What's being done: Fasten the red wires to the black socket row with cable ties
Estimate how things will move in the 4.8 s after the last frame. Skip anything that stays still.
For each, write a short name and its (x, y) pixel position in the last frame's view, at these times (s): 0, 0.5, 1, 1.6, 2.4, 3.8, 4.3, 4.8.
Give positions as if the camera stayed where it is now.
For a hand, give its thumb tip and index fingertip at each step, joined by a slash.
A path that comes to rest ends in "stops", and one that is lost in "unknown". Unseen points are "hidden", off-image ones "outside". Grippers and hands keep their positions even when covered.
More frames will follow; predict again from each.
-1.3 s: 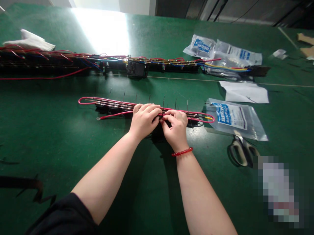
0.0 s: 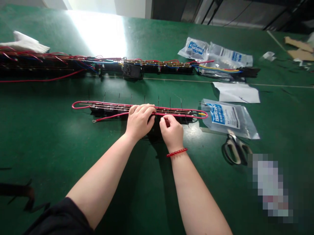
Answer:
right hand: (162, 118)/(160, 122) (155, 121)/(156, 124) (157, 121)/(155, 124) (157, 121)/(155, 125) (156, 123)/(154, 127) (155, 125)/(155, 129) (153, 129)/(154, 133) (151, 124)/(152, 126)

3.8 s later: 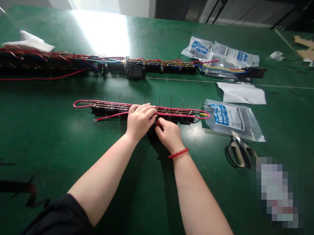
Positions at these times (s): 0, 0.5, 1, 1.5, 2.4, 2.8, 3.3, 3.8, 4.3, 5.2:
black socket row with red wires: (143, 112) (140, 111) (140, 111) (139, 111) (139, 110) (139, 111) (138, 112) (139, 112) (140, 113) (136, 116)
left hand: (155, 113)/(157, 114) (152, 111)/(154, 113) (151, 113)/(155, 113) (153, 112)/(155, 111) (154, 112)/(156, 112) (153, 112)/(156, 109) (153, 112)/(151, 105) (153, 113)/(150, 107) (152, 113)/(151, 106) (120, 120)/(113, 113)
right hand: (157, 125)/(156, 129) (154, 129)/(155, 133) (152, 124)/(154, 126) (156, 123)/(156, 129) (152, 123)/(159, 131) (159, 120)/(160, 130) (159, 119)/(159, 127) (161, 119)/(160, 127) (161, 118)/(160, 127) (148, 137)/(152, 127)

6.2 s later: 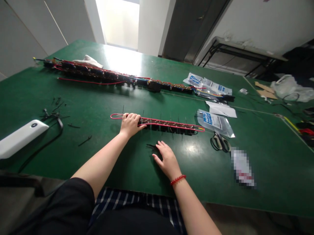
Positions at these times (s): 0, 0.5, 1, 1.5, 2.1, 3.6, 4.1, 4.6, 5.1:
black socket row with red wires: (158, 125) (157, 141) (158, 142) (158, 143) stops
bunch of black cable ties: (156, 148) (151, 158) (151, 157) (150, 152) (150, 153) stops
left hand: (146, 125)/(140, 119) (142, 141)/(136, 134) (143, 141)/(137, 135) (143, 142)/(137, 136) (132, 145)/(134, 137) (124, 151)/(131, 146) (122, 150)/(131, 144) (121, 147)/(131, 143) (123, 140)/(124, 138)
right hand: (155, 154)/(154, 145) (154, 160)/(150, 157) (154, 157)/(152, 158) (155, 155)/(153, 156) (155, 155)/(153, 156) (153, 155)/(151, 155) (161, 141)/(157, 136) (157, 142)/(154, 136) (158, 142)/(154, 137)

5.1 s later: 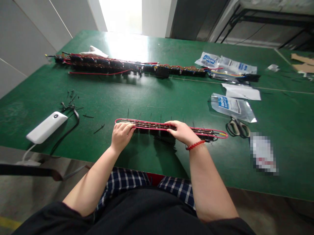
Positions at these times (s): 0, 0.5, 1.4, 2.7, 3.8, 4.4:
left hand: (134, 128)/(134, 126) (134, 126)/(132, 123) (152, 130)/(150, 122) (153, 129)/(148, 124) (134, 129)/(134, 121) (134, 128)/(134, 122)
right hand: (168, 129)/(164, 125) (162, 129)/(162, 124) (161, 129)/(162, 125) (159, 130)/(162, 126) stops

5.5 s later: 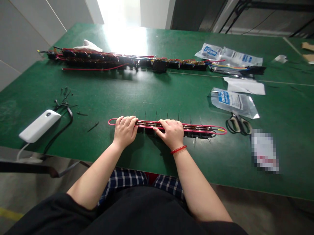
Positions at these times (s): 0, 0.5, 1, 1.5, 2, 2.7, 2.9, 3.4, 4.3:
black socket row with red wires: (167, 128) (166, 128) (167, 128) (166, 128) (167, 128) (168, 129) (165, 129) (159, 128) (155, 128)
left hand: (137, 126)/(138, 120) (139, 126)/(139, 119) (139, 126)/(139, 120) (139, 126)/(138, 119) (152, 129)/(151, 119) (154, 128)/(154, 122) (152, 128)/(152, 122) (147, 128)/(146, 121) (147, 127)/(146, 122)
right hand: (154, 128)/(159, 122) (153, 127)/(159, 122) (156, 128)/(159, 122) (157, 128)/(158, 122) (156, 128)/(158, 122) (158, 128)/(159, 122) (159, 128)/(158, 123) (158, 128)/(158, 123) (168, 131)/(164, 128)

